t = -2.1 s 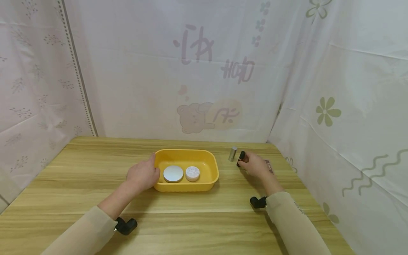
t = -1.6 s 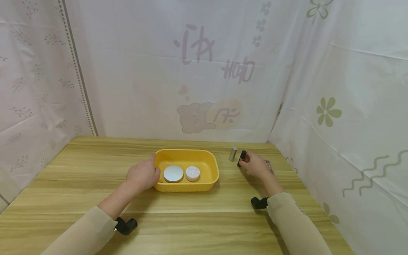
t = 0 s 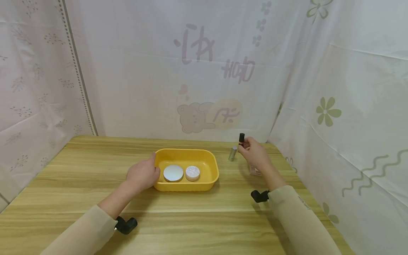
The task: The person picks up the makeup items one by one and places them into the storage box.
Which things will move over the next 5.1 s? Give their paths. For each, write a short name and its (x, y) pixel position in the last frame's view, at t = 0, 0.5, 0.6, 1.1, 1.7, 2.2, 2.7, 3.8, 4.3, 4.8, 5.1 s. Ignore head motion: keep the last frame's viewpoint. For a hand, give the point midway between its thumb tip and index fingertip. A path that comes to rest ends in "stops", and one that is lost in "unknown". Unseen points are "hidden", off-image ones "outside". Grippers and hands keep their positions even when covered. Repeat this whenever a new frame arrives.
black-capped lip gloss tube: (242, 142) (231, 138) (228, 139) (216, 142) (206, 151) (198, 164) (196, 175) hidden hidden hidden hidden
right hand: (247, 145) (236, 142) (234, 142) (222, 147) (212, 156) (207, 169) (206, 177) (207, 178) (207, 175) (210, 171) (212, 168)

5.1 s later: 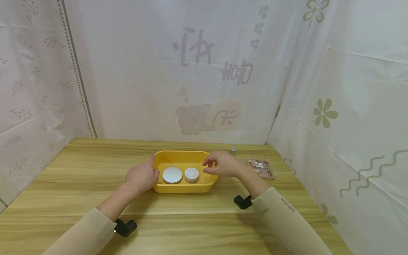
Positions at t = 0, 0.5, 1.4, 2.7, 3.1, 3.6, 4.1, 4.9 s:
right hand: (211, 170) (215, 158) (227, 156) (255, 161) (263, 165) (266, 168) stops

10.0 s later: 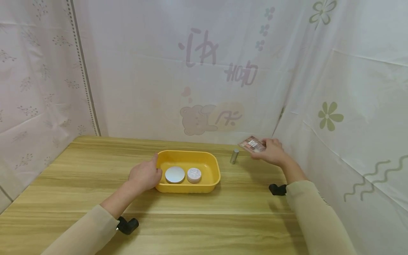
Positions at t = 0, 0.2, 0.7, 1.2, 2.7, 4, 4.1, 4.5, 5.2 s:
square eyeshadow palette: (252, 145) (248, 144) (237, 142) (225, 143) (192, 161) (187, 171) stops
right hand: (263, 148) (259, 147) (248, 144) (236, 145) (206, 169) (200, 177) (200, 177) (200, 177) (200, 173)

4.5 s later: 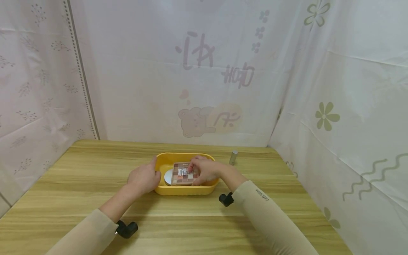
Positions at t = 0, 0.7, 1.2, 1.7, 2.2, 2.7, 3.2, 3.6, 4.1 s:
right hand: (198, 179) (198, 175) (205, 153) (218, 142) (231, 135) (241, 138) (244, 146) (240, 151) (239, 156)

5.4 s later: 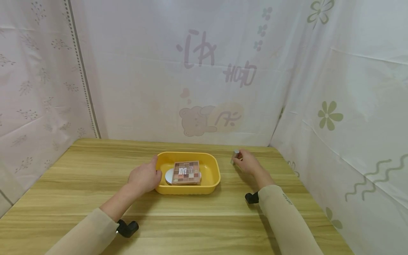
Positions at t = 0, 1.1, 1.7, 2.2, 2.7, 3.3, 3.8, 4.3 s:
silver lipstick tube: (235, 157) (231, 149) (228, 142) (218, 139) (207, 145) (204, 154) (205, 159) (204, 165)
right hand: (241, 159) (238, 150) (234, 143) (224, 141) (213, 146) (211, 156) (212, 162) (214, 163)

